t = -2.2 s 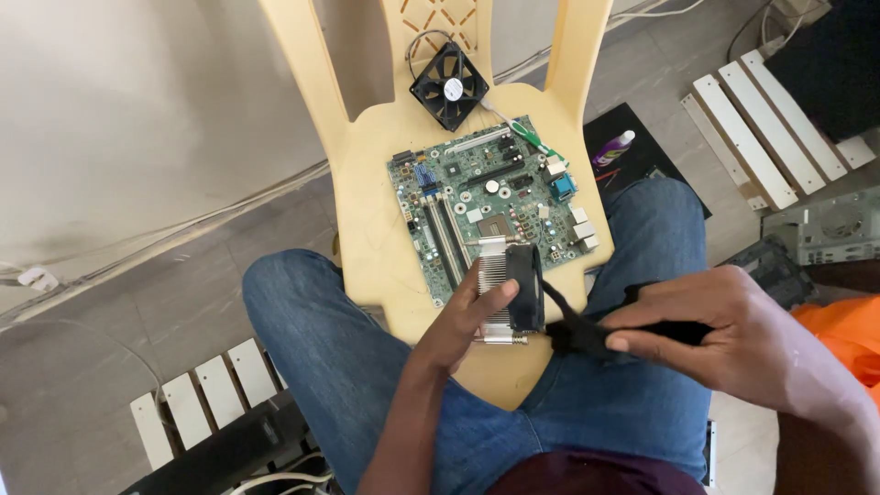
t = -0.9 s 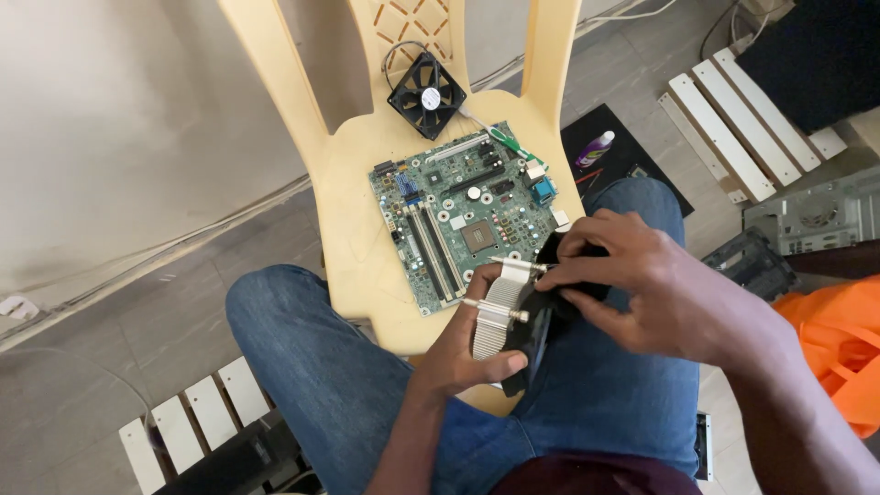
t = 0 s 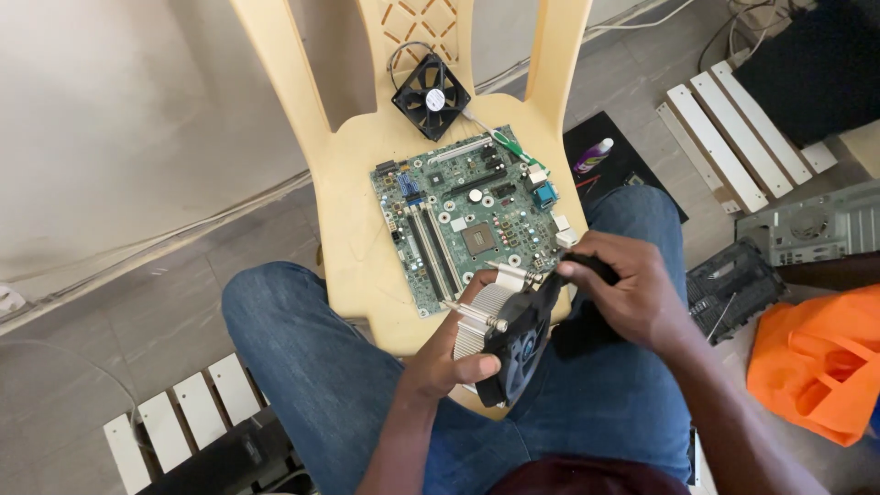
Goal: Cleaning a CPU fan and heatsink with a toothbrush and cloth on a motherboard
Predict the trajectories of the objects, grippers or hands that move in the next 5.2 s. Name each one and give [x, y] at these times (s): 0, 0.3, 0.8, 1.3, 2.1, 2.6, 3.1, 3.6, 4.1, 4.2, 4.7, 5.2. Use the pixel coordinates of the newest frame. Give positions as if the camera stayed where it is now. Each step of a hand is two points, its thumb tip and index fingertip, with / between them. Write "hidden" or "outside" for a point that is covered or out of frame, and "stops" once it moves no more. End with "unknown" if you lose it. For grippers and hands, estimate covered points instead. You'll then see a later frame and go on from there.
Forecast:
CPU cooler with black fan and aluminum heatsink: [506, 334] [504, 332] [502, 331] [494, 340] [475, 326] [487, 321] [491, 316] [475, 300] [462, 283] [466, 285] [473, 290] [481, 292]
black cloth: [580, 302] [579, 295] [569, 302] [570, 329] [557, 341] [553, 345] [550, 342] [527, 358] [520, 359] [527, 361] [506, 380] [519, 382]
left hand: [500, 371]/[512, 290] [487, 351]/[509, 285] [478, 321]/[511, 272] [447, 329]/[501, 282] [431, 326]/[480, 271] [441, 320]/[480, 271] [465, 313]/[500, 272] [453, 316]/[472, 281] [424, 269]/[460, 253] [438, 279]/[467, 257] [460, 290]/[452, 265] [474, 299]/[452, 255]
right hand: [556, 267]/[558, 268] [560, 264]/[557, 272] [537, 285]/[543, 270] [543, 301]/[544, 296] [556, 340]/[531, 320] [554, 322]/[531, 300] [543, 312]/[532, 284] [534, 320]/[516, 288] [523, 304]/[505, 274] [525, 300]/[507, 278] [517, 320]/[506, 295] [532, 308]/[517, 295]

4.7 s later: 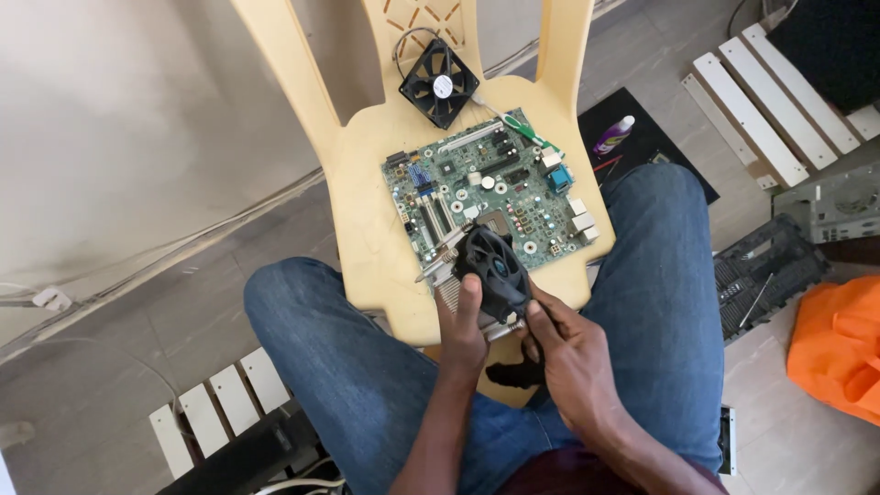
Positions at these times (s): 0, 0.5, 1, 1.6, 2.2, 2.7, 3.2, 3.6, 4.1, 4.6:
CPU cooler with black fan and aluminum heatsink: [485, 276] [493, 278] [491, 267] [506, 267] [524, 285] [535, 297] [533, 311] [535, 316] [537, 321] [549, 340]
black cloth: [521, 366] [535, 367] [544, 370] [566, 312] [589, 303] [590, 305] [586, 313] [584, 318] [587, 309] [613, 275]
left hand: [472, 277]/[465, 252] [485, 285]/[463, 242] [535, 284]/[469, 240] [532, 291]/[475, 233] [564, 321]/[504, 249] [564, 330]/[528, 258] [554, 330]/[533, 275] [563, 370]/[535, 278] [563, 364]/[537, 287] [560, 394]/[550, 307]
right hand: [530, 305]/[520, 280] [546, 293]/[530, 280] [552, 300]/[538, 308] [571, 305]/[550, 295] [561, 290]/[566, 278] [578, 302]/[574, 286] [578, 319]/[562, 297] [575, 313]/[566, 295] [573, 308]/[565, 292] [627, 239]/[612, 232]

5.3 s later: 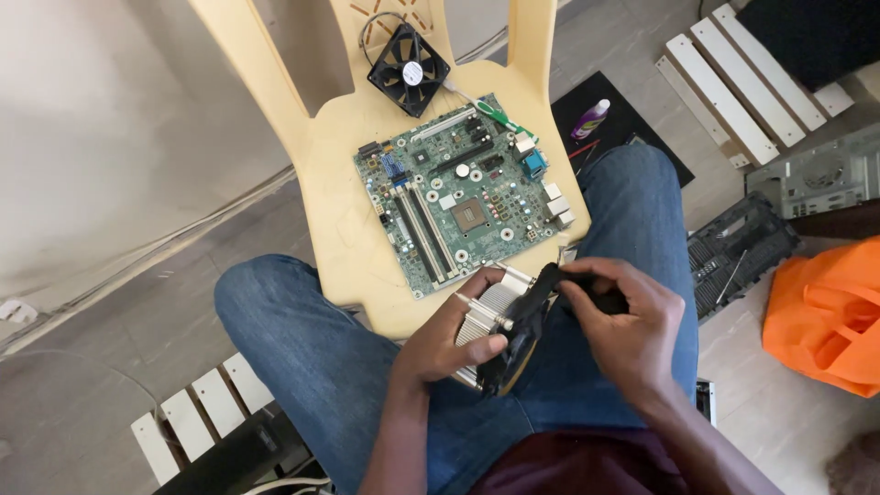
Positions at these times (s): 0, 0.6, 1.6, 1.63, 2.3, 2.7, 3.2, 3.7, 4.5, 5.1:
CPU cooler with black fan and aluminum heatsink: [506, 327] [476, 314] [409, 263] [409, 264] [471, 285] [485, 306] [466, 300] [474, 298] [483, 312] [498, 318]
black cloth: [584, 292] [587, 294] [598, 354] [597, 355] [546, 284] [523, 277] [533, 291] [521, 335] [527, 328] [510, 326]
left hand: [504, 347]/[515, 291] [437, 319]/[482, 254] [349, 273]/[395, 226] [353, 273]/[398, 226] [438, 288]/[474, 260] [476, 305]/[479, 262] [422, 297]/[455, 253] [439, 294]/[466, 245] [459, 301]/[466, 255] [477, 310]/[502, 262]
right hand: [559, 280]/[566, 267] [544, 307]/[525, 291] [629, 328]/[660, 336] [620, 330]/[635, 324] [526, 304]/[560, 236] [523, 277]/[504, 242] [548, 290]/[520, 260] [553, 345]/[507, 316] [556, 332]/[515, 299] [548, 338]/[496, 310]

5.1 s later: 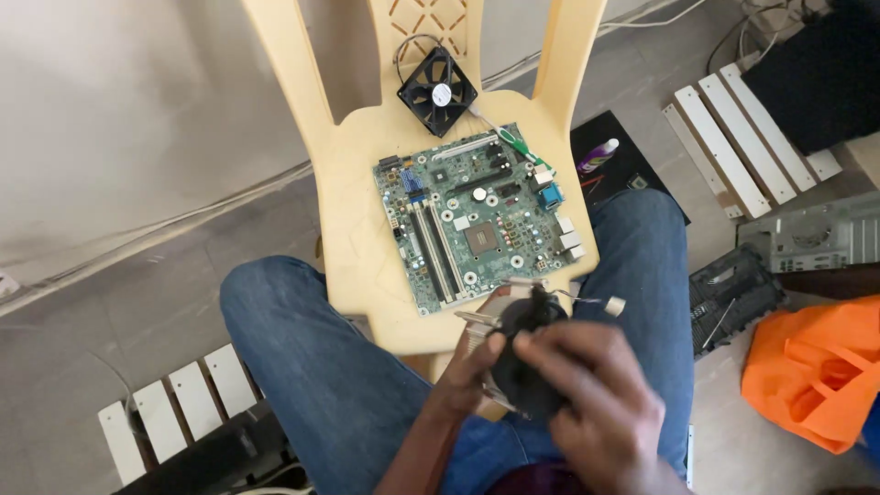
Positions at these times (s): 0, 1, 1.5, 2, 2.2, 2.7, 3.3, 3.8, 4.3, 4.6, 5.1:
CPU cooler with black fan and aluminum heatsink: [517, 349] [520, 354] [520, 350] [519, 352] [511, 352] [534, 360] [523, 336] [518, 341] [460, 323] [472, 323] [475, 328]
black cloth: [536, 360] [548, 371] [543, 362] [570, 339] [565, 353] [579, 352] [552, 424] [542, 393] [576, 382] [539, 363] [539, 349]
left hand: [499, 339]/[522, 293] [501, 347]/[533, 304] [493, 340]/[511, 291] [505, 346]/[530, 296] [494, 354]/[527, 302] [516, 356]/[536, 300] [489, 327]/[516, 282] [495, 348]/[536, 293] [403, 316]/[449, 275] [425, 323]/[462, 275] [428, 326]/[471, 286]
right hand: [573, 375]/[525, 343] [557, 364]/[532, 343] [569, 365]/[540, 326] [570, 328]/[562, 309] [593, 360]/[562, 325] [597, 344]/[571, 314] [600, 397]/[535, 401] [587, 376]/[517, 382] [597, 366]/[588, 332] [500, 374]/[510, 329] [521, 347]/[536, 317]

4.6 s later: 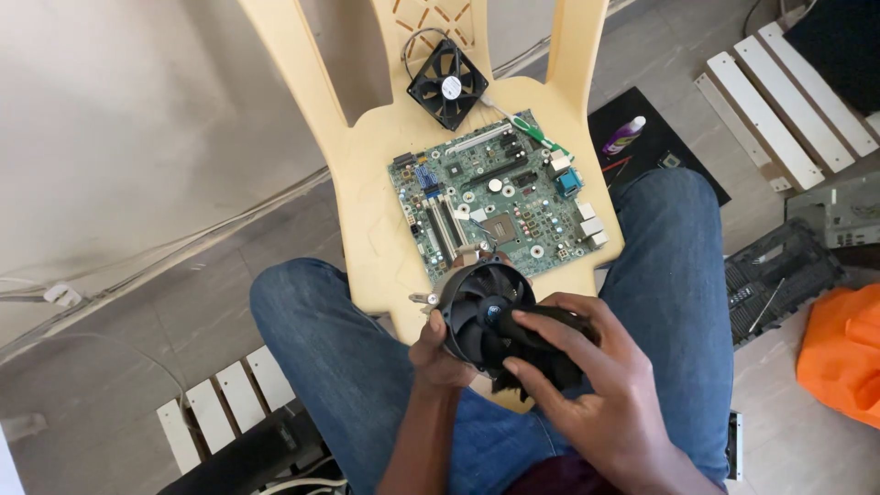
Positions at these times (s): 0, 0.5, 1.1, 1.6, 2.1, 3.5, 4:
CPU cooler with black fan and aluminum heatsink: [484, 312] [487, 317] [492, 310] [535, 332] [532, 340] [481, 273] [543, 305]
black cloth: [550, 351] [550, 336] [541, 383] [614, 303] [588, 340] [536, 307] [588, 255]
left hand: [436, 313]/[472, 264] [440, 316]/[482, 274] [453, 315]/[477, 269] [533, 350]/[546, 282] [539, 355]/[542, 286] [545, 336]/[434, 223] [419, 264]/[454, 235]
right hand: [511, 362]/[520, 317] [532, 335]/[547, 304] [530, 378]/[522, 353] [599, 281]/[588, 271] [583, 306]/[575, 298] [498, 327]/[515, 260] [581, 318]/[521, 270]

